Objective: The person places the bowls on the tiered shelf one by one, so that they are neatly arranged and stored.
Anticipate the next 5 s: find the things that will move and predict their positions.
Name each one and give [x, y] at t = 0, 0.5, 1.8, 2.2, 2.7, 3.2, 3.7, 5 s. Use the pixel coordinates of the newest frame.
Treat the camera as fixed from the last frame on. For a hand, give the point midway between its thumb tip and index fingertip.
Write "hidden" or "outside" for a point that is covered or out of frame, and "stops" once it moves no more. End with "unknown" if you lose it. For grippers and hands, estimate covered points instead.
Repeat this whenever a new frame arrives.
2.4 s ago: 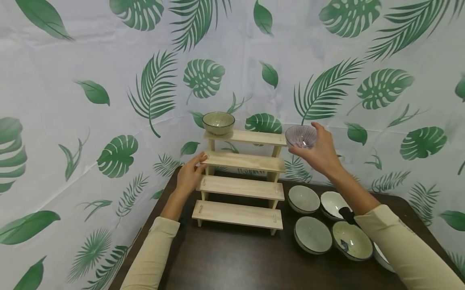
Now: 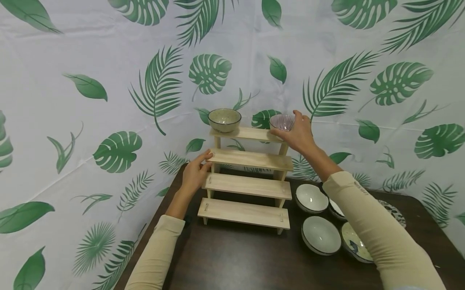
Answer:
right hand: [285, 120] [290, 123] [321, 154] [336, 165] [356, 181] [371, 193] [379, 207] [403, 237]

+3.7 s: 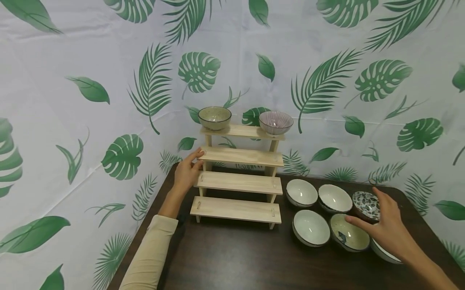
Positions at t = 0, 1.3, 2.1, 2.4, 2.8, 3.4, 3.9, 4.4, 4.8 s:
white bowl with dark rim: [386, 251] [386, 241] [385, 240] [386, 239] [391, 228] [389, 220] [380, 217] [374, 212] [359, 205]
right hand: [364, 200] [386, 227] [387, 235] [390, 233] [397, 221] [392, 211] [381, 209] [373, 203] [357, 195]

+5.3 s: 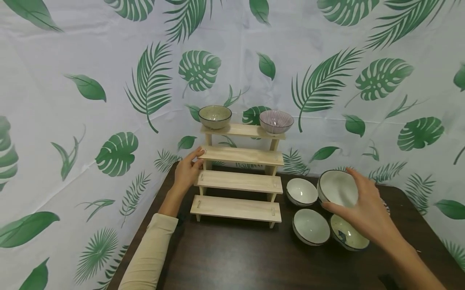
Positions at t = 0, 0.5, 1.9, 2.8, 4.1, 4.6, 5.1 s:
white bowl with dark rim: [339, 191] [329, 186] [294, 162] [274, 156] [257, 150] [248, 148] [240, 147]
right hand: [337, 183] [328, 180] [294, 157] [275, 151] [259, 146] [250, 143] [242, 143]

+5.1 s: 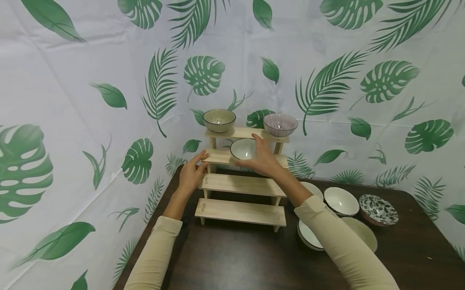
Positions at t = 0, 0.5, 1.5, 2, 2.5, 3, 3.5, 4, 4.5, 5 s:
white bowl with dark rim: [244, 151] [236, 151] [226, 150] [220, 150] stops
right hand: [246, 147] [240, 147] [230, 148] [224, 148] [221, 147] [221, 148] [235, 155] [251, 161] [269, 167] [294, 176]

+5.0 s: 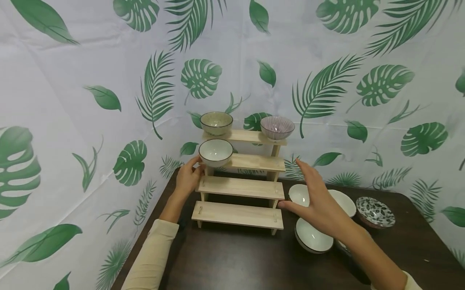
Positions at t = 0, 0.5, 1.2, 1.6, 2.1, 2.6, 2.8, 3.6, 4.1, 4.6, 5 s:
black-and-white floral bowl: [375, 213] [375, 213] [375, 213] [375, 213] [375, 213] [375, 213] [375, 213] [367, 206] [372, 206] [382, 193] [372, 191]
right hand: [290, 180] [330, 181] [358, 182] [370, 181] [375, 182] [375, 191] [375, 195] [371, 203] [379, 203] [390, 191] [377, 186]

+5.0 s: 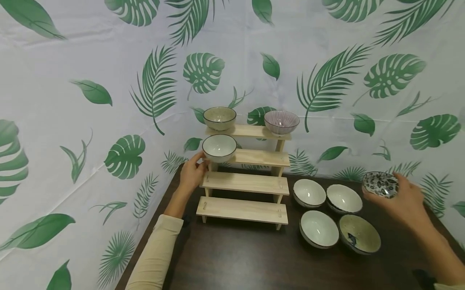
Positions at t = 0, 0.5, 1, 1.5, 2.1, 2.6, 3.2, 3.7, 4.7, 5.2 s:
black-and-white floral bowl: [381, 186] [359, 182] [342, 177] [331, 176] [316, 169] [305, 163] [295, 159] [290, 157] [278, 150] [280, 151]
right hand: [385, 181] [361, 177] [345, 172] [332, 171] [318, 165] [308, 160] [298, 156] [293, 153] [281, 147] [285, 148]

